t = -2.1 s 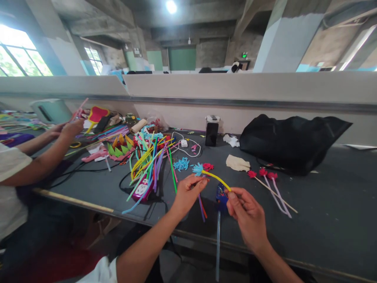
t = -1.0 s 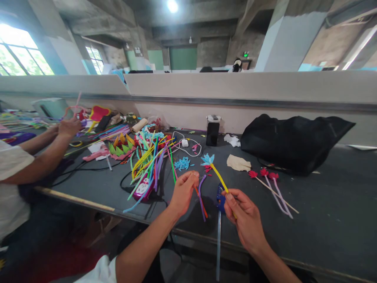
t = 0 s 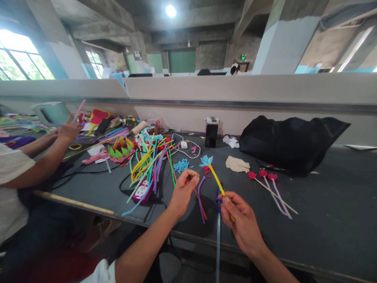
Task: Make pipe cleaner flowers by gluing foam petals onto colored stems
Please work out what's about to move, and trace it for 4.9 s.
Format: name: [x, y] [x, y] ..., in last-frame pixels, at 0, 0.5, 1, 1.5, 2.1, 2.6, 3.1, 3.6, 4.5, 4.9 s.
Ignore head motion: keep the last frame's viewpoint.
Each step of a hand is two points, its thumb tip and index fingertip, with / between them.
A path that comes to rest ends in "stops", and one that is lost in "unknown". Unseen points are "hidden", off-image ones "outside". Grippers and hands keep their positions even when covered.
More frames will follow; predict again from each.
yellow pipe cleaner flower with blue petals: [217, 180] [213, 183] [204, 193] [219, 202] [237, 196] [261, 193] [273, 194] [284, 196] [279, 217] [277, 217]
left hand: [198, 177]/[197, 179] [199, 178]/[199, 172] [199, 178]/[198, 180] [209, 186]/[209, 190] [194, 173]/[196, 185] [188, 172]/[191, 178] [191, 176]/[192, 172] [182, 191]/[184, 195] outside outside
right hand: [225, 197]/[220, 199] [221, 199]/[217, 202] [209, 205]/[205, 210] [216, 193]/[211, 196] [235, 184]/[231, 185] [260, 184]/[255, 182] [272, 185]/[267, 183] [285, 188]/[278, 187] [282, 210]/[272, 204] [278, 211]/[267, 203]

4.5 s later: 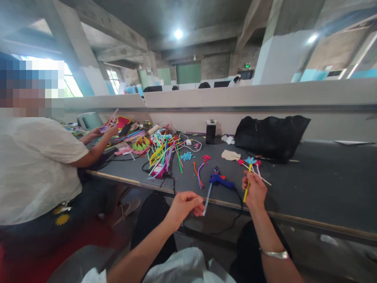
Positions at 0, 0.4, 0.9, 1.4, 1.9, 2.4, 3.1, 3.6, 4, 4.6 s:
yellow pipe cleaner flower with blue petals: [248, 178] [246, 178] [242, 175] [240, 175] [240, 175] [239, 174] [244, 180] [216, 205] [218, 203] [217, 200]
left hand: [204, 198]/[203, 203] [189, 216]/[180, 222] [193, 212]/[197, 222] [192, 215]/[186, 228] [184, 220]/[187, 214] [188, 209]/[182, 218] [186, 191]/[191, 195] [194, 201]/[188, 213] unknown
right hand: [248, 173]/[246, 173] [245, 173]/[242, 172] [241, 173]/[241, 170] [239, 175]/[240, 172] [239, 175]/[239, 174] [238, 175]/[237, 174] [241, 179]/[238, 177] [215, 202]/[211, 200] [217, 200]/[213, 198] [212, 200]/[210, 196]

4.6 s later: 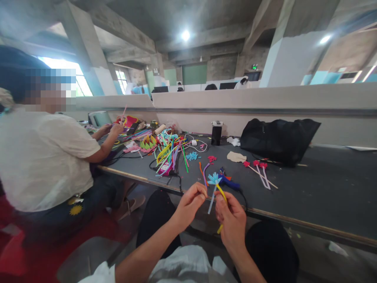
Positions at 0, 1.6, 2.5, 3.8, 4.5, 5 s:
yellow pipe cleaner flower with blue petals: [224, 198] [213, 160] [190, 156] [198, 164] stops
blue hot glue gun: [226, 180] [226, 180] [226, 180] [225, 162] [223, 165] [222, 164]
left hand: [204, 196]/[206, 201] [213, 158]/[214, 159] [190, 147]/[189, 149] [202, 155]/[202, 157] [203, 156]/[205, 158] [204, 156]/[205, 159]

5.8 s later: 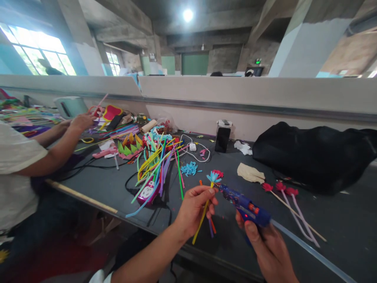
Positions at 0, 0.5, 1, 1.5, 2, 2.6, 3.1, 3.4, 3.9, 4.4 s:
yellow pipe cleaner flower with blue petals: [206, 205] [206, 206] [203, 206] [192, 201] [184, 194] [187, 192] [193, 194] [203, 200] [207, 202] [208, 206]
small blue petal: hidden hidden hidden hidden hidden [199, 167] [217, 180] [217, 191] [217, 190] [225, 190]
left hand: [215, 190]/[217, 192] [214, 190]/[217, 192] [211, 188]/[215, 191] [201, 184]/[205, 186] [191, 177]/[195, 180] [193, 176]/[196, 177] [201, 180]/[204, 182] [212, 187]/[215, 189] [217, 191]/[217, 191] [216, 190]/[218, 195]
right hand: [245, 225]/[237, 217] [244, 225]/[237, 216] [246, 223]/[239, 212] [249, 219]/[251, 194] [249, 219]/[247, 194] [200, 171]/[200, 167] [216, 179]/[216, 181] [218, 193]/[218, 195] [216, 195]/[215, 197] [231, 192]/[230, 192]

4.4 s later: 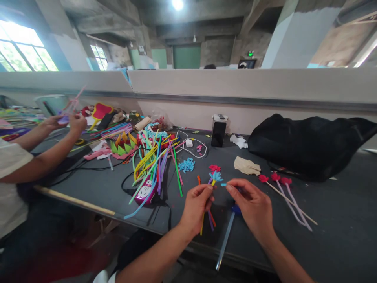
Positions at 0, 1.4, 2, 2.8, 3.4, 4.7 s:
yellow pipe cleaner flower with blue petals: [207, 201] [210, 204] [211, 205] [210, 205] [210, 205] [193, 192]
left hand: [214, 186]/[217, 190] [219, 192]/[219, 194] [219, 192]/[220, 194] unknown
right hand: [229, 187]/[228, 187] [229, 188]/[227, 187] [230, 188]/[228, 187] [229, 188]/[228, 189] [228, 187]/[228, 188] [221, 188]/[218, 188]

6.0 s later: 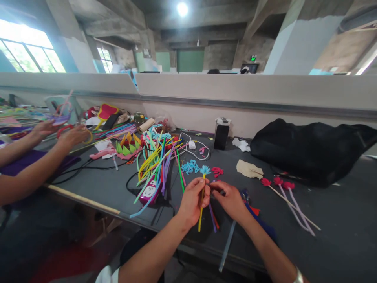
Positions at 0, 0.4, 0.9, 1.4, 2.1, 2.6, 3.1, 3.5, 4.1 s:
yellow pipe cleaner flower with blue petals: [203, 197] [207, 202] stops
small blue petal: [211, 185] [215, 189] [214, 189] [216, 189] [221, 185] stops
left hand: [206, 179]/[208, 183] [211, 184]/[213, 188] [214, 186]/[213, 192] [215, 186]/[214, 192] [217, 190]/[217, 193] stops
right hand: [214, 189]/[208, 188] [219, 190]/[217, 192] [217, 191]/[215, 192] [221, 188]/[220, 190] [226, 186]/[224, 186] [226, 186]/[224, 186] [226, 185]/[224, 187] [225, 186]/[225, 188] [224, 186]/[223, 185]

